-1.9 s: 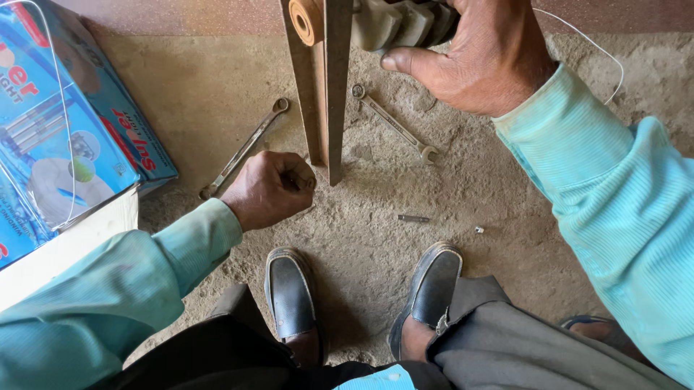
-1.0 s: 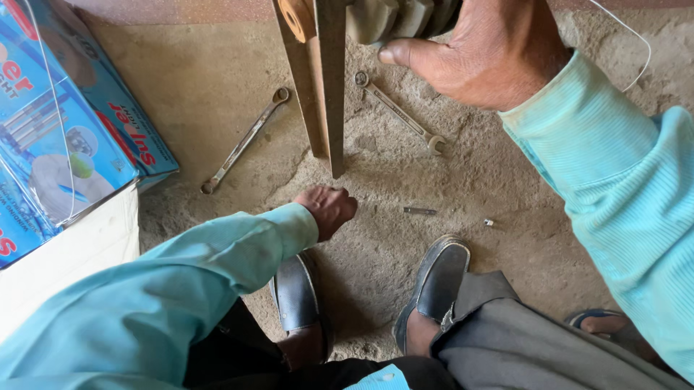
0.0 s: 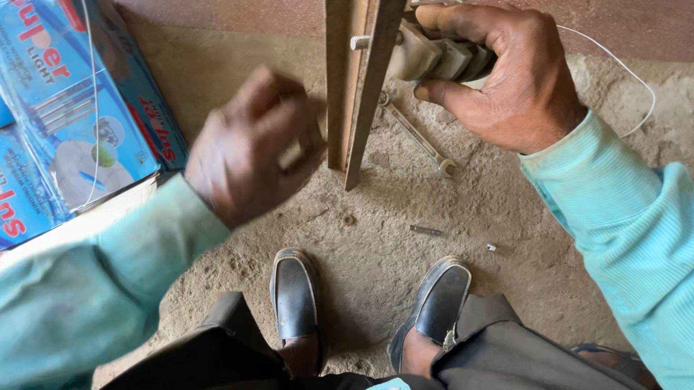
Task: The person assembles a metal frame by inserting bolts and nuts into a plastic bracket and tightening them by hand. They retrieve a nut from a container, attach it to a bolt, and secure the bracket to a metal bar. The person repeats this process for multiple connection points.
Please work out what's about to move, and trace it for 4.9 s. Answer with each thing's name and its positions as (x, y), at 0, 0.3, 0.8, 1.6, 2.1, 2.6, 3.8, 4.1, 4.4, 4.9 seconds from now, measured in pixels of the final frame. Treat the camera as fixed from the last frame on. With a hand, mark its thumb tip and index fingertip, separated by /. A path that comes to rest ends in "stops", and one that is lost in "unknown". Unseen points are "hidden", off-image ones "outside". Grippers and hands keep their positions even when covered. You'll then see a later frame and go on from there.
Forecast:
gray stepped plastic bracket with bolt: (436, 56) (478, 70) (500, 189) (490, 205) stops
left hand: (318, 144)/(315, 116) (366, 230)/(365, 228) (438, 204)/(434, 180) (451, 190)/(454, 195) (446, 194)/(450, 202) (439, 194)/(445, 195) (447, 198)/(456, 195) (449, 198)/(459, 193) (437, 198)/(444, 199) (439, 196)/(445, 197)
right hand: (422, 92)/(426, 28) (469, 118)/(487, 58) (477, 214)/(498, 179) (485, 212)/(494, 196) (476, 212)/(485, 204) (477, 214)/(483, 207) (474, 216)/(480, 207) (471, 214)/(481, 207) (479, 218)/(487, 206) (456, 231)/(483, 206)

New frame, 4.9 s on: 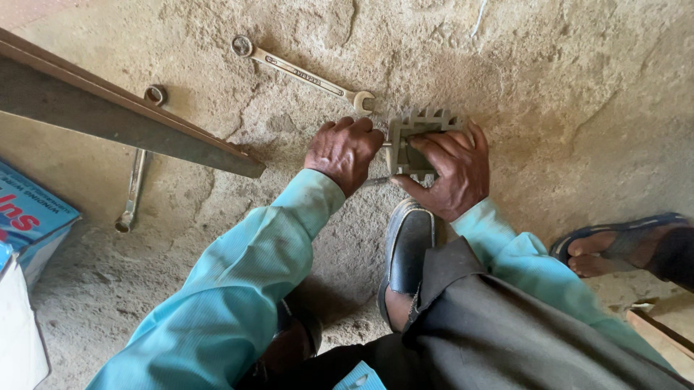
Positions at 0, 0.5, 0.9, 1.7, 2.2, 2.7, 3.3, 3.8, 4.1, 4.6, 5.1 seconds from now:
gray stepped plastic bracket with bolt: (418, 143) (419, 144) (419, 139) (418, 143) (420, 143) (420, 147) (417, 141) (438, 109) (428, 19) outside outside
brown round spacer stack: hidden hidden hidden hidden hidden (344, 155) (325, 190) stops
left hand: (364, 147)/(371, 145) (372, 149)/(371, 147) (362, 149)/(374, 146) (314, 165)/(330, 156) (310, 185)/(318, 177) (346, 162)/(350, 155) (298, 254)/(308, 236) (182, 247)/(179, 209) (25, 174)/(2, 117) outside outside
right hand: (394, 183)/(414, 143) (391, 181)/(412, 143) (406, 155)/(408, 145) (391, 169)/(402, 141) (384, 184)/(407, 142) (385, 181)/(408, 147) (396, 174)/(406, 141) (441, 125)/(438, 93) (444, 43)/outside outside outside

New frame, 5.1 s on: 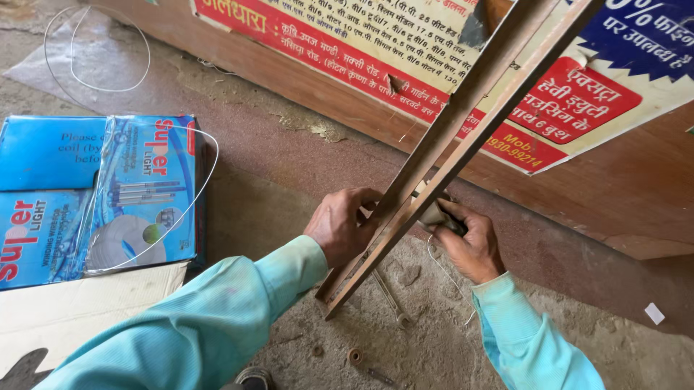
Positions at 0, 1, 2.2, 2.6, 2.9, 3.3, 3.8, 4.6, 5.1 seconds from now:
brown round spacer stack: (356, 356) (356, 356) (356, 356) (356, 356) (352, 341) (324, 280) (386, 202) (399, 203) (395, 203)
left hand: (379, 213)/(386, 200) (405, 209)/(400, 202) (387, 210)/(381, 212) (328, 346)/(336, 340) (350, 361)/(358, 358) (331, 283)/(336, 283) (398, 213)/(396, 184) (399, 216)/(399, 199) (395, 216)/(391, 189)
right hand: (433, 230)/(434, 206) (424, 223)/(416, 207) (403, 237)/(410, 222) unknown

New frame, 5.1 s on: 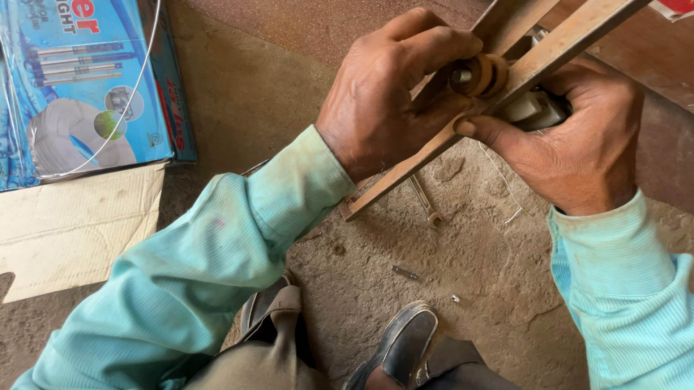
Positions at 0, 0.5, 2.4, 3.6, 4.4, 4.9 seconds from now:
small metal washer: (337, 249) (337, 249) hidden (469, 77) (461, 80) (471, 73)
left hand: (472, 101)/(477, 44) (464, 93)/(469, 40) (329, 249)/(331, 245) (461, 91)/(466, 70) (376, 173)/(380, 156) (462, 88)/(469, 56)
right hand: (462, 121)/(492, 84) (465, 120)/(496, 77) (487, 135)/(492, 113) (476, 130)/(500, 99) (479, 137)/(517, 94) (464, 118)/(494, 85)

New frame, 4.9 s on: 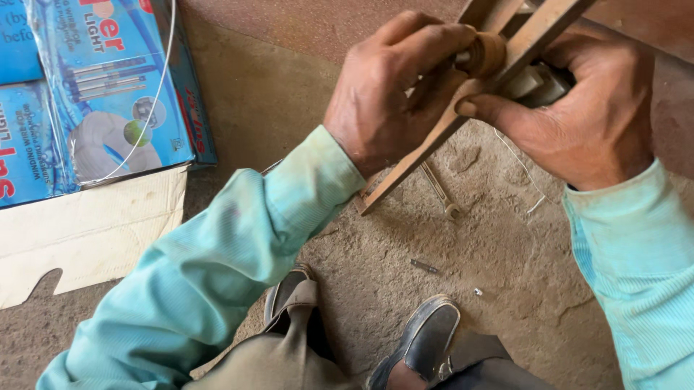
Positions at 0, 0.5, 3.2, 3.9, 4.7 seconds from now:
small silver nut: (478, 291) (478, 291) (425, 266) (461, 75) (475, 59)
left hand: (462, 70)/(466, 38) (462, 77)/(471, 35) (395, 263)/(419, 262) (431, 71)/(439, 56) (452, 69)/(451, 51)

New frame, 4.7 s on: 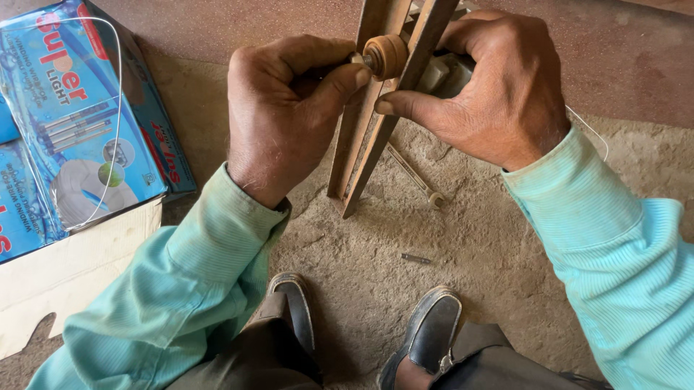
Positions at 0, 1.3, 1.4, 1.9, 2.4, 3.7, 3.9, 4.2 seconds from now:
left hand: (361, 69)/(357, 52) (357, 71)/(353, 46) (354, 67)/(347, 46) (352, 74)/(352, 47) (361, 69)/(360, 51) (366, 70)/(366, 49) (370, 80)/(370, 56) (368, 72)/(367, 50)

